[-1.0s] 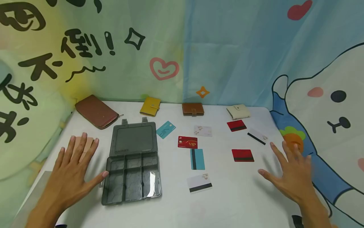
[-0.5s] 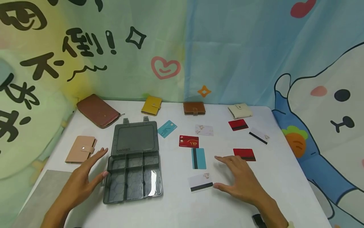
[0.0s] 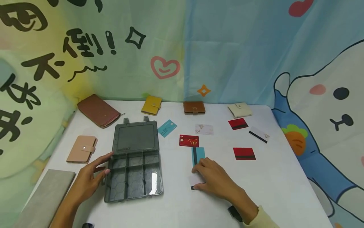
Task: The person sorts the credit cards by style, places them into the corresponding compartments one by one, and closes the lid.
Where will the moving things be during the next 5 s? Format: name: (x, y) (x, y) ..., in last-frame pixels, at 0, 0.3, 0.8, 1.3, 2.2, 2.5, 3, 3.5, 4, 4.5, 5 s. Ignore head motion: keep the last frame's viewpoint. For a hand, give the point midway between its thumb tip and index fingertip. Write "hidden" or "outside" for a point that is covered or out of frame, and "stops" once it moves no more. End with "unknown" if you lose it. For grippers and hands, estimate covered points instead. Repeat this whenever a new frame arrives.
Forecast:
white card with black stripe: (196, 181) (196, 181) (188, 190) (158, 178) (158, 182) stops
blue card with black stripe: (198, 156) (198, 156) (198, 156) (198, 156) (198, 156) (199, 157) (196, 161) (177, 170) (144, 181) (134, 181) (137, 182)
right hand: (197, 178) (197, 179) (185, 180) (165, 165) (171, 161) (196, 149) (201, 155) (182, 159) (151, 168) (139, 167) (140, 173)

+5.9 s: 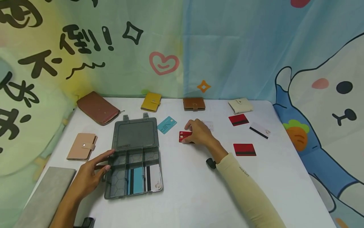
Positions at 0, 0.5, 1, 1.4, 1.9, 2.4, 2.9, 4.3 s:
red VIP card: (187, 137) (182, 145) (153, 159) (124, 176) (117, 183) stops
blue VIP card: (167, 125) (167, 125) (167, 125) (167, 125) (167, 125) (167, 125) (166, 126) (143, 168)
right hand: (188, 135) (184, 137) (159, 148) (133, 163) (125, 168) (153, 133) (168, 127) (148, 159)

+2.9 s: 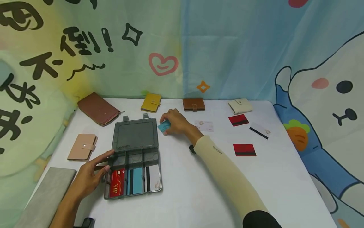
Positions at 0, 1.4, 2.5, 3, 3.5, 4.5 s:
blue VIP card: (165, 126) (142, 168) (135, 181) stops
white floral card: (204, 126) (204, 126) (204, 126) (201, 126) (183, 135) (151, 177)
right hand: (168, 128) (148, 160) (182, 131) (206, 125) (188, 128) (157, 167)

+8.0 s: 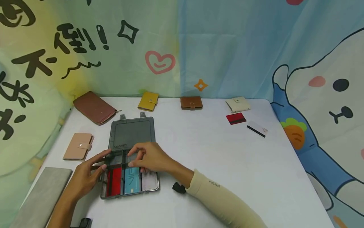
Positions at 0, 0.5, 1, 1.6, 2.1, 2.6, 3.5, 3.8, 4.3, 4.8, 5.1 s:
red card with black stripe: (236, 118) (236, 118) (234, 118) (233, 118) (221, 133) (181, 147) (111, 184) (113, 181) stops
right hand: (136, 158) (185, 126) (221, 118) (233, 120) (218, 127) (185, 137) (125, 169) (144, 158) (198, 135) (239, 126) (252, 124)

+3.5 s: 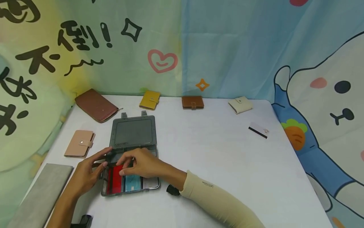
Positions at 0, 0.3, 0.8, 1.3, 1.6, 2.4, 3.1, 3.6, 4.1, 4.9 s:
white card with black stripe: (259, 130) (259, 130) (259, 130) (258, 128) (257, 127) (205, 149) (150, 170) (152, 175) stops
left hand: (118, 154) (117, 154) (117, 154) (117, 155) (117, 155) (117, 154) (117, 154) (117, 155) (119, 166) (117, 153)
right hand: (127, 167) (145, 156) (199, 134) (240, 126) (253, 124) (205, 142) (158, 158) (160, 137) (158, 128) (165, 125)

